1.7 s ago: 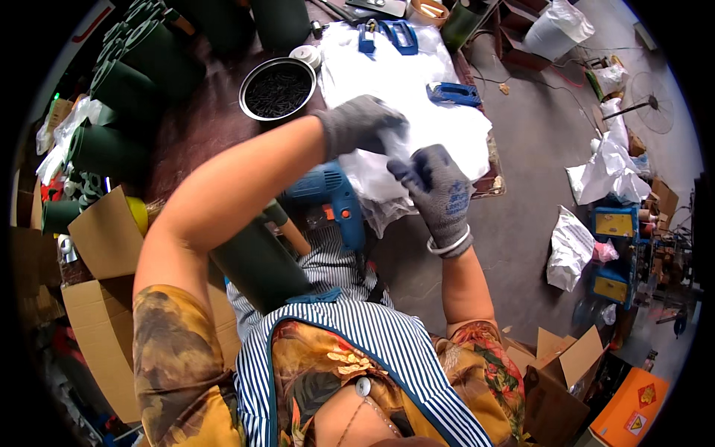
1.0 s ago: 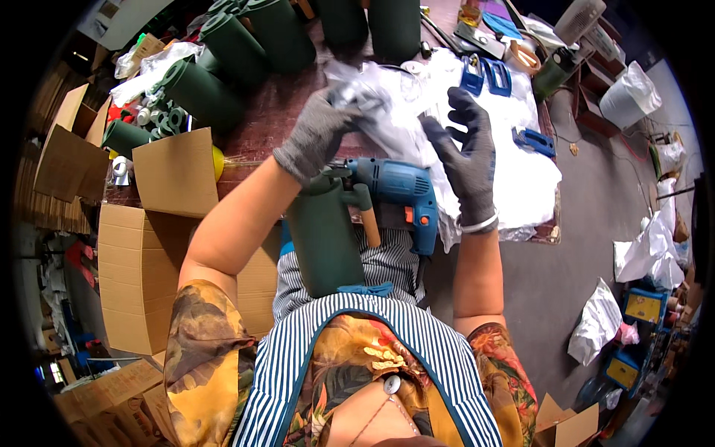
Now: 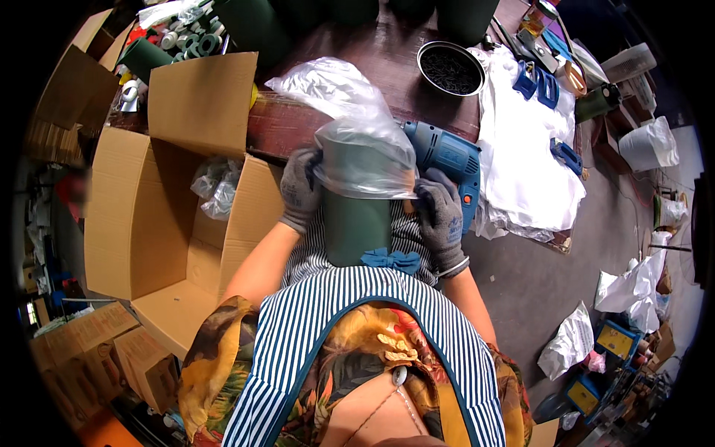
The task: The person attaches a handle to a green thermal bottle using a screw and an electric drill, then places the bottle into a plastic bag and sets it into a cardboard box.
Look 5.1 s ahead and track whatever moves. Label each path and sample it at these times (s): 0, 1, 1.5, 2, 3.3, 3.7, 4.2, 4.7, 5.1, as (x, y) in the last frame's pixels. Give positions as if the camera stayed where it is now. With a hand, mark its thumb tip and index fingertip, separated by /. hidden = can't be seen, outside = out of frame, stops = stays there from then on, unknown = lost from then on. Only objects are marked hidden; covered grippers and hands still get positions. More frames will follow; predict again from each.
green thermal bottle with wooden handle: (357, 201) (128, 232) (165, 173) (174, 168) hidden hidden hidden hidden hidden
clear plastic bag: (352, 129) (131, 213) (158, 170) (166, 162) hidden hidden hidden hidden hidden
left hand: (323, 172)/(315, 155) (91, 256)/(82, 234) (189, 159)/(188, 159) (180, 181)/(166, 171) (221, 30)/(227, 25) outside/(195, 2) outside outside outside
right hand: (418, 203)/(421, 190) (390, 236)/(381, 216) (373, 244)/(369, 224) (370, 242)/(365, 222) (378, 204)/(369, 181) (369, 208)/(357, 185) (366, 215)/(354, 191) (362, 212)/(353, 186) (367, 206)/(360, 181)

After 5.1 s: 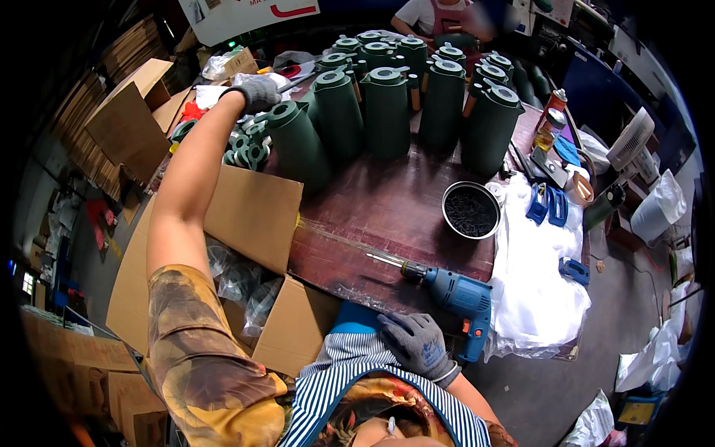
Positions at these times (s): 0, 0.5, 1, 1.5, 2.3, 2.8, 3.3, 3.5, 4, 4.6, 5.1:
long metal rod: (297, 82) (305, 106) (299, 174) (282, 252) (299, 174) (315, 161) hidden hidden hidden (337, 212) (337, 212)
green thermal bottle with wooden handle: (338, 115) (340, 134) (344, 178) (338, 198) (338, 198) (338, 198) (338, 198) (338, 198) (310, 264) (387, 338) (396, 347)
blue electric drill: (461, 295) (461, 295) (461, 295) (461, 295) (461, 295) (461, 295) (461, 295) (461, 295) (457, 300) (461, 313) (461, 313)
left hand: (274, 96)/(268, 99) (287, 142)/(276, 138) (296, 218)/(280, 214) (283, 296)/(269, 281) (303, 222)/(290, 204) (327, 211)/(316, 197) (318, 236)/(309, 222) (337, 214)/(317, 210) (261, 249)/(240, 206) (344, 311)/(329, 291) (506, 264)/(497, 247)
right hand: (387, 340)/(383, 320) (385, 349)/(380, 329) (377, 359)/(369, 339) (354, 365)/(343, 345) (356, 335)/(345, 312) (359, 363)/(353, 343) (399, 363)/(396, 345) (469, 356)/(490, 336) (449, 345)/(484, 322) (529, 299)/(538, 281) (513, 210)/(509, 205)

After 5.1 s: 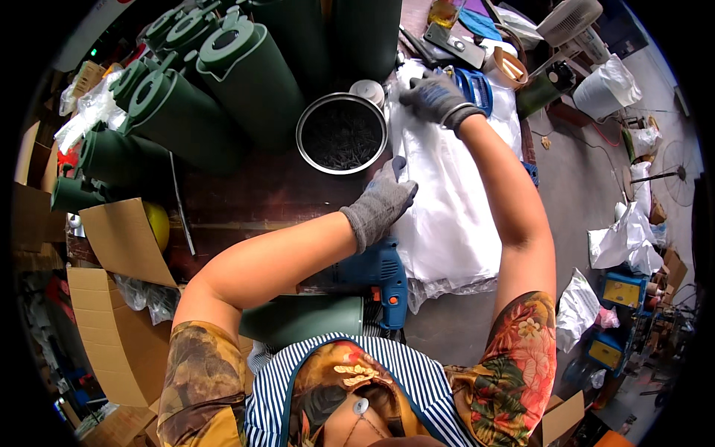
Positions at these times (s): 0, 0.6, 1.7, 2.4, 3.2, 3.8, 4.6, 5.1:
stack of white plastic bags: (449, 184) (449, 212) (463, 198) (464, 189) (474, 209) (486, 194) (475, 165) (481, 174)
left hand: (417, 185)/(403, 162) (430, 168)/(406, 146) (415, 138)/(409, 133) (464, 250)/(486, 198) (467, 201)/(477, 163) (441, 210)/(463, 184) (446, 165)/(449, 159) (446, 169)/(449, 155)
right hand: (416, 108)/(409, 103) (401, 95)/(385, 84) (452, 296)/(454, 279) (513, 269)/(520, 253) (446, 299)/(456, 279) (506, 262)/(517, 249) (494, 181)/(501, 170) (433, 238)/(440, 208)

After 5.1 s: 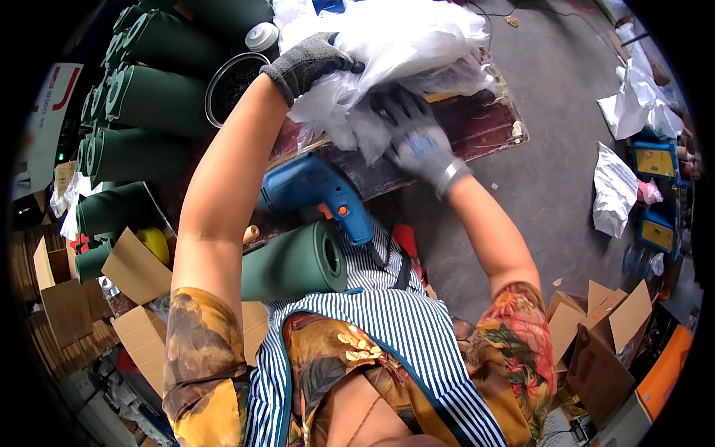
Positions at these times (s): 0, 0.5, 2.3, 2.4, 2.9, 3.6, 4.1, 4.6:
blue electric drill: (306, 184) (306, 184) (378, 194) (379, 194) (377, 193) (400, 175) (375, 187) (372, 188)
stack of white plastic bags: (385, 50) (384, 44) (382, 75) stops
left hand: (357, 67)/(360, 54) (376, 76)/(373, 55) (264, 70)/(255, 57) (264, 65)/(255, 51) (272, 78)/(268, 59) (286, 62)/(285, 53) (242, 195)/(250, 186) (248, 198)/(252, 187)
right hand: (381, 139)/(374, 106) (372, 129)/(373, 97) (424, 206)/(406, 215) (424, 207)/(406, 215) (418, 205)/(404, 211) (426, 181)/(404, 200) (427, 200)/(401, 213) (426, 200)/(401, 215)

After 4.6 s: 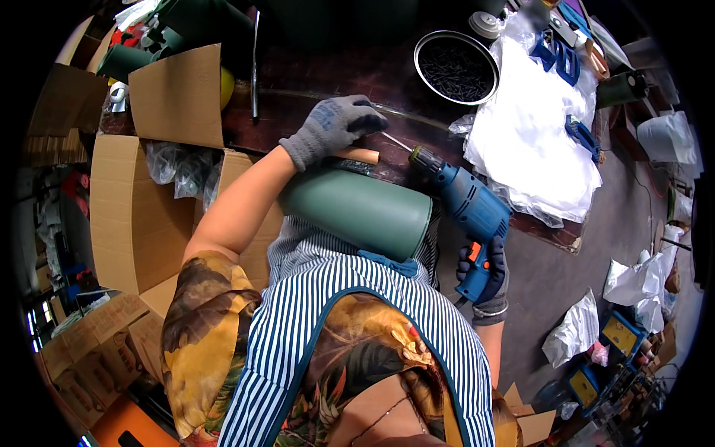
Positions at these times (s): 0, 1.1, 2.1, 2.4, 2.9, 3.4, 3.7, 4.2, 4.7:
green thermal bottle with wooden handle: (355, 211) (355, 211) (341, 207) (345, 205) (343, 203) (343, 200) (347, 200) (344, 203) (345, 206)
blue electric drill: (474, 203) (474, 200) (493, 220) (494, 219) (479, 196) (481, 204) (478, 199) (475, 198) (475, 194)
small black screw: (379, 131) (377, 118) (385, 161) (379, 173) hidden hidden hidden hidden hidden
left hand: (367, 124)/(376, 118) (373, 107)/(384, 111) (333, 165)/(341, 138) (330, 167)/(345, 146) (328, 168)/(341, 150) (331, 171)/(342, 151) (329, 169)/(343, 150) (328, 169)/(340, 152) (334, 169)/(344, 148)
right hand: (501, 242)/(472, 238) (500, 240)/(470, 234) (526, 252)/(499, 248) (531, 248)/(505, 247) (522, 222)/(493, 230) (520, 236)/(494, 237) (518, 222)/(486, 230) (516, 224)/(484, 231) (514, 224)/(482, 225)

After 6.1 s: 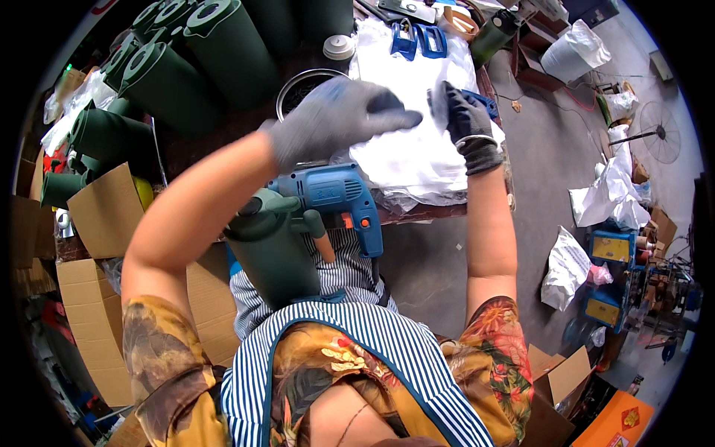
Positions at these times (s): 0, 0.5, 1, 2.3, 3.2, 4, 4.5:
green thermal bottle with wooden handle: (274, 251) (274, 251) (274, 251) (175, 362) hidden hidden hidden
blue electric drill: (333, 189) (333, 189) (333, 189) (333, 189) (319, 188) (376, 215) (375, 215)
clear plastic bag: (436, 110) (387, 110) (223, 187) (167, 355) hidden hidden hidden
green thermal bottle with wooden handle: (170, 89) (170, 89) (170, 89) (170, 89) (170, 89) (289, 264) (289, 269)
left hand: (406, 145)/(394, 132) (370, 66)/(377, 62) (214, 241)/(215, 227) (179, 350)/(175, 346) (137, 90)/(112, 66) (232, 254)/(209, 217) (312, 111)/(307, 99)
right hand: (450, 87)/(444, 86) (440, 86)/(423, 89) (317, 227)/(311, 212) (302, 299)/(285, 286) (353, 240)/(385, 197) (411, 244)/(401, 238) (410, 242)/(396, 238)

